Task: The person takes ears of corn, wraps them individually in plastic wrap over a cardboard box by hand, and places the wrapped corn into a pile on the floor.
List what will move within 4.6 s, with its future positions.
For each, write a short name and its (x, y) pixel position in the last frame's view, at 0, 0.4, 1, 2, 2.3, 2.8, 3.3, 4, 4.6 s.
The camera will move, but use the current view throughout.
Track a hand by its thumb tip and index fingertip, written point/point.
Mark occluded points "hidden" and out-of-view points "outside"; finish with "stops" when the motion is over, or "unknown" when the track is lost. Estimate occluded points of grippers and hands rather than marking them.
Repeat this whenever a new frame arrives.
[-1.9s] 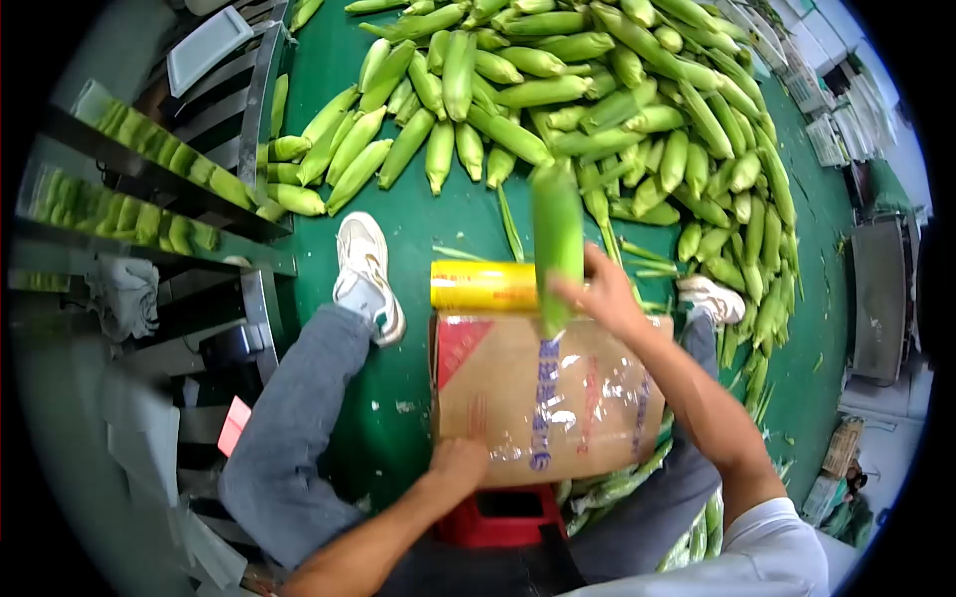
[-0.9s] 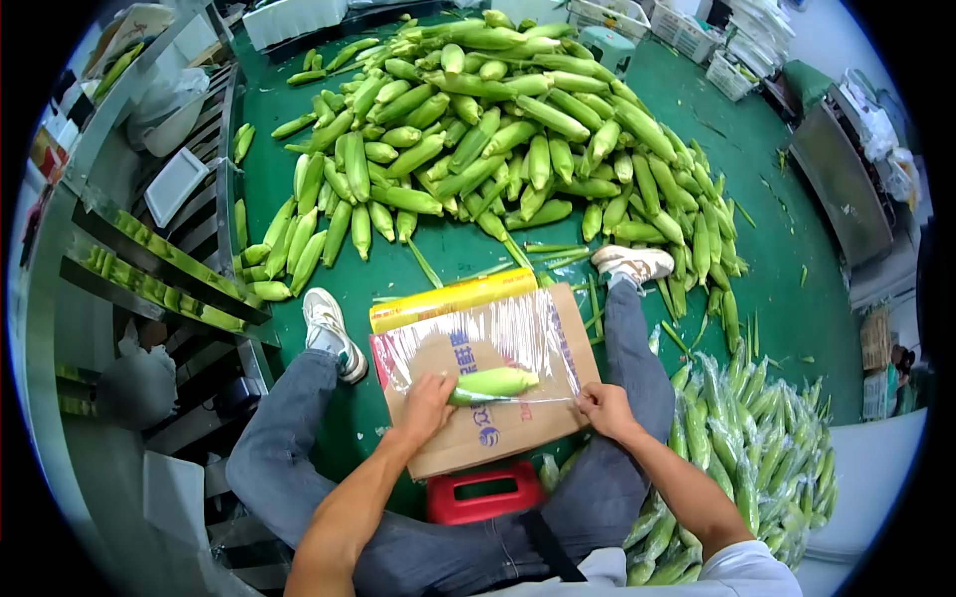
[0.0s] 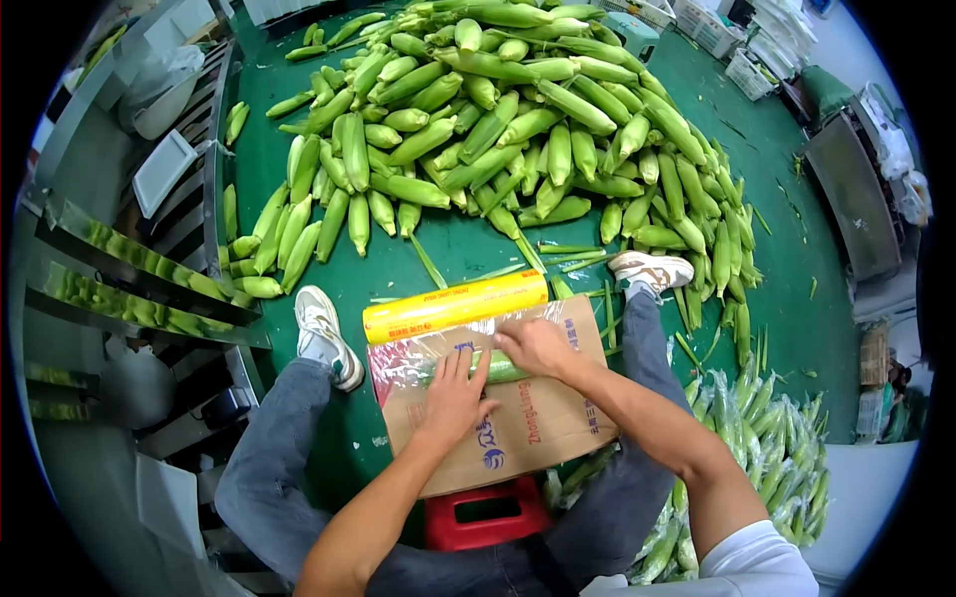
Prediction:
ear of corn: (485, 367) (556, 529) (724, 578) hidden hidden hidden hidden hidden hidden
ear of corn: (409, 190) (409, 190) (409, 190) (409, 190) (421, 222) (494, 409) (520, 389) (528, 391) (525, 383)
left hand: (482, 388)/(486, 359) (528, 534)/(542, 509) (497, 442)/(483, 431) (455, 461)/(454, 461) (459, 464)/(456, 464) (454, 400)/(452, 399) (468, 420)/(476, 395) (480, 399)/(469, 385) (493, 369)/(462, 352)
right hand: (501, 347)/(508, 339) (500, 383)/(504, 358) (734, 559)/(737, 559) (454, 219)/(461, 190) (425, 238)/(430, 213) (537, 425)/(512, 391) (575, 421)/(583, 412) (541, 414)/(542, 385) (527, 350)/(532, 338)

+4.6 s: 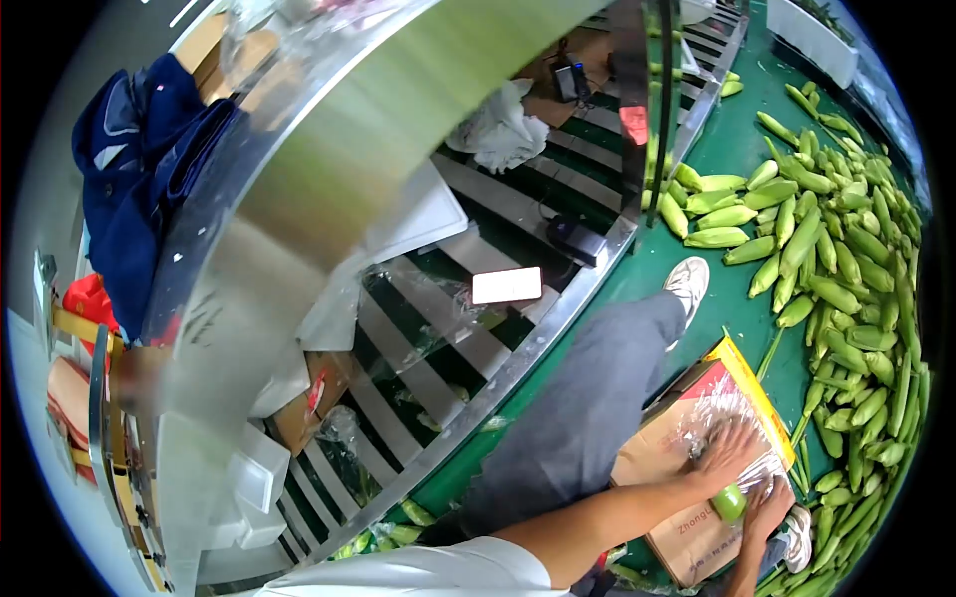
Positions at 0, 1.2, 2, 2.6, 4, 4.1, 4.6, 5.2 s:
ear of corn: (726, 497) outside hidden hidden hidden hidden hidden hidden
ear of corn: (876, 424) (876, 424) (876, 424) (876, 424) (714, 486) (707, 490) (679, 515) (731, 483)
left hand: (744, 470)/(748, 439) outside/(663, 584) (699, 446)/(700, 446) (653, 469)/(656, 466) (694, 463)/(723, 459) (686, 463)/(717, 460) (655, 498)/(682, 485) (709, 481)/(735, 474)
right hand: (763, 486)/(770, 483) outside (759, 508)/(765, 507) (853, 435)/(849, 454) (711, 550)/(711, 555) (732, 549)/(724, 554) (684, 540)/(704, 529) (757, 472)/(764, 462)

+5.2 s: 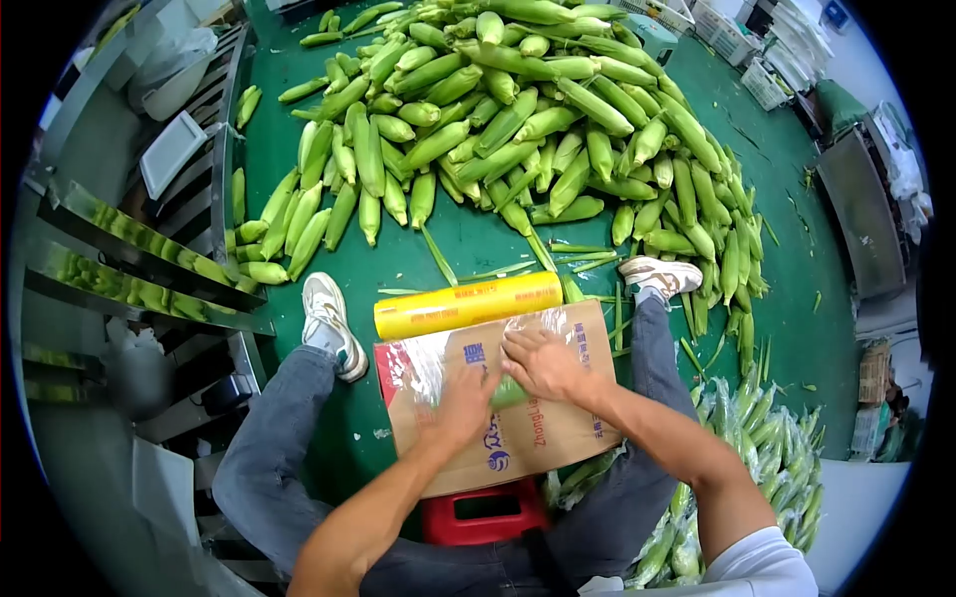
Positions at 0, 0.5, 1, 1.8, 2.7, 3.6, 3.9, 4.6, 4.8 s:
ear of corn: (500, 393) (523, 517) (696, 591) hidden hidden hidden hidden hidden hidden
ear of corn: (497, 161) (497, 161) (497, 161) (497, 161) (484, 397) (516, 406) (499, 402) (488, 360) (496, 416)
left hand: (488, 409)/(500, 378) (520, 506)/(529, 510) (455, 416)/(453, 410) (435, 468)/(433, 462) (439, 473)/(441, 469) (468, 423)/(473, 399) (474, 427)/(472, 397) (495, 379)/(493, 345) (502, 436)/(508, 403)
right hand: (506, 362)/(506, 342) (564, 528)/(545, 490) (706, 519)/(722, 506) (592, 324)/(597, 335) (530, 414)/(512, 372) (592, 409)/(592, 408) (539, 386)/(540, 372) (518, 348)/(524, 336) (514, 366)/(521, 346)

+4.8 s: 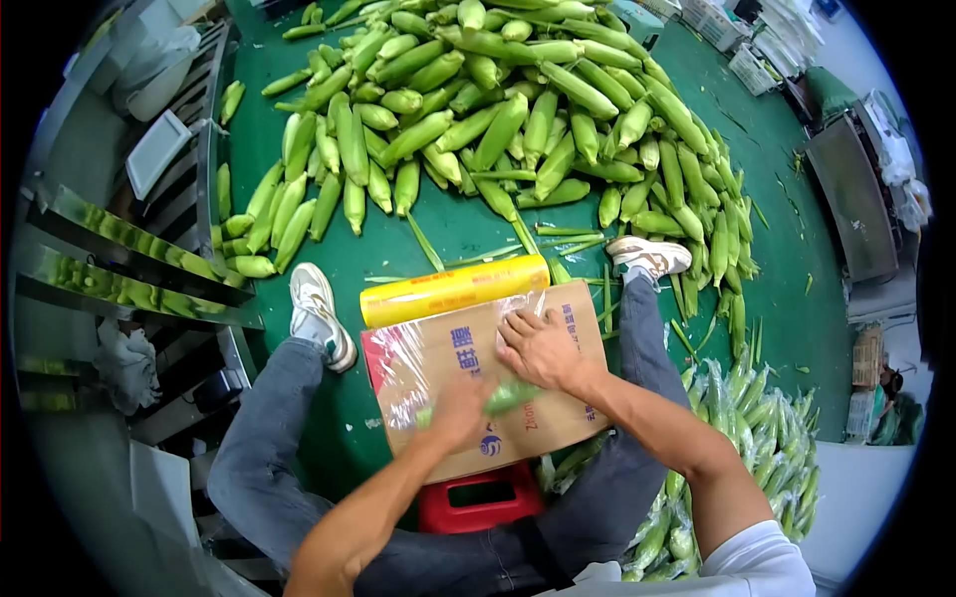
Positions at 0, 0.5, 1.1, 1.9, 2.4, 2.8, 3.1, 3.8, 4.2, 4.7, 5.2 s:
ear of corn: (485, 400) (499, 506) hidden hidden hidden hidden hidden hidden hidden hidden hidden
ear of corn: (553, 169) (553, 169) (553, 169) (553, 169) (552, 171) (482, 406) (488, 398) (510, 399) (496, 397) (488, 392) (497, 410)
left hand: (492, 421)/(497, 387) (508, 504)/(524, 492) (487, 420)/(476, 406) (436, 458)/(434, 453) (437, 454)/(435, 449) (435, 453)/(432, 453) (469, 399)/(455, 386) (469, 423)/(472, 390) (472, 413)/(460, 387) (452, 363)/(437, 350) (492, 434)/(499, 404)
right hand: (502, 349)/(508, 328) (555, 501)/(532, 465) (721, 525)/(734, 513) (607, 365)/(605, 373) (548, 168)/(546, 182) (526, 410)/(513, 379) (522, 411)/(508, 372) (580, 391)/(582, 395) (528, 409)/(531, 377) (526, 338)/(525, 323) (491, 351)/(494, 326)

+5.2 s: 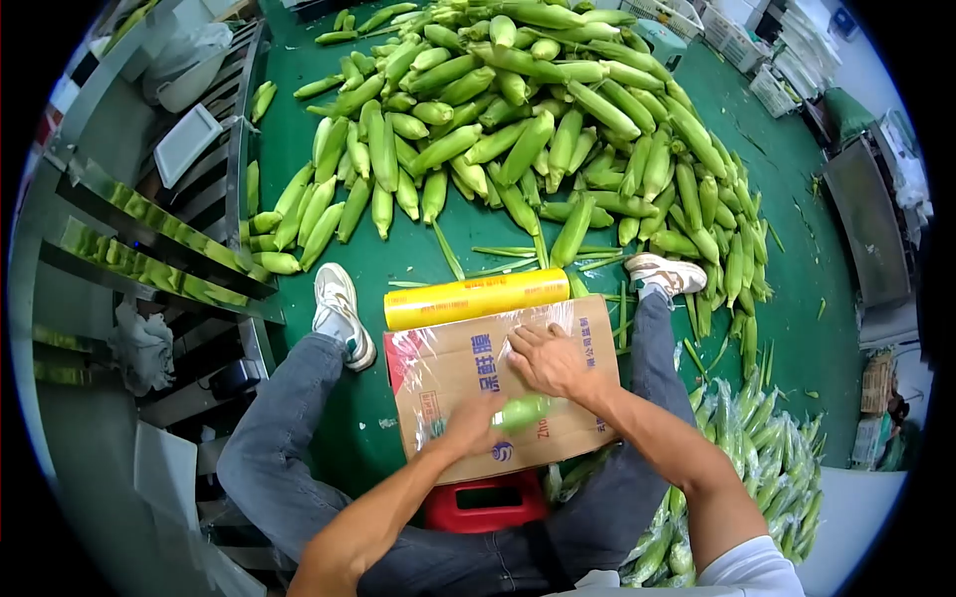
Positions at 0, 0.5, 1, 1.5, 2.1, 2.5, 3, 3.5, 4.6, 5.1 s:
ear of corn: (511, 415) (513, 515) outside hidden hidden hidden hidden hidden hidden hidden
ear of corn: (572, 231) (572, 231) (572, 231) (572, 231) (572, 231) (537, 285) (492, 392) (514, 389) (491, 350) (502, 478)
left hand: (504, 438)/(514, 409) (527, 483)/(527, 480) (621, 487)/(615, 466) (439, 413)/(442, 406) (439, 444)/(438, 440) (438, 446)/(441, 441) (476, 389)/(466, 378) (472, 413)/(475, 386) (493, 368)/(492, 333) (507, 485)/(512, 490)
right hand: (510, 356)/(513, 333) (562, 507)/(553, 461) (713, 569)/(715, 560) (586, 339)/(587, 333) (573, 237)/(586, 246) (569, 309)/(562, 273) (519, 404)/(500, 372) (586, 405)/(594, 407) (509, 335)/(508, 327) (535, 453)/(517, 415)

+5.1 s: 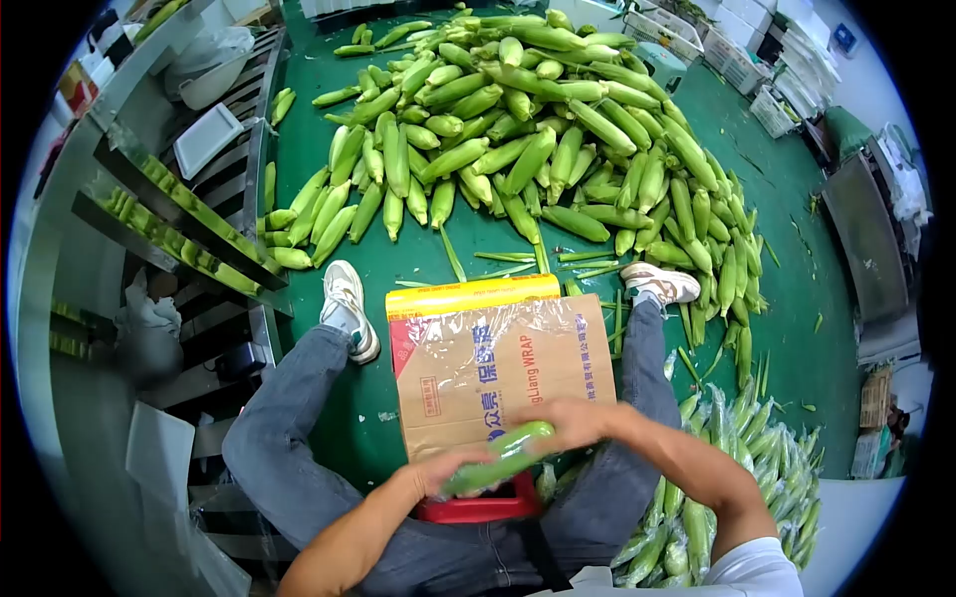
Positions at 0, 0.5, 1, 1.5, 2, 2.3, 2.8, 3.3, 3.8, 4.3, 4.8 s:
ear of corn: (497, 458) (706, 576) hidden hidden hidden hidden hidden hidden hidden hidden hidden
ear of corn: (575, 222) (575, 222) (575, 222) (571, 219) (487, 382) (490, 374) (509, 376) (509, 439) (487, 355) (491, 477) (699, 590)
left hand: (502, 465)/(507, 473) (465, 387)/(460, 379) (444, 416)/(447, 415) (453, 425)/(456, 419) (446, 422)/(450, 419) (473, 364)/(467, 351) (467, 394)/(486, 362) (475, 451)/(479, 419) (491, 360)/(495, 338) (508, 471)/(518, 485) (475, 387)/(464, 372)
right hand: (529, 433)/(514, 399) (725, 545)/(736, 538) (592, 374)/(595, 371) (578, 237)/(585, 210) (525, 378)/(506, 348) (517, 385)/(505, 351) (578, 355)/(579, 356) (536, 438)/(538, 411) (508, 323)/(510, 318) (532, 458)/(516, 430) (770, 559)/(787, 556)

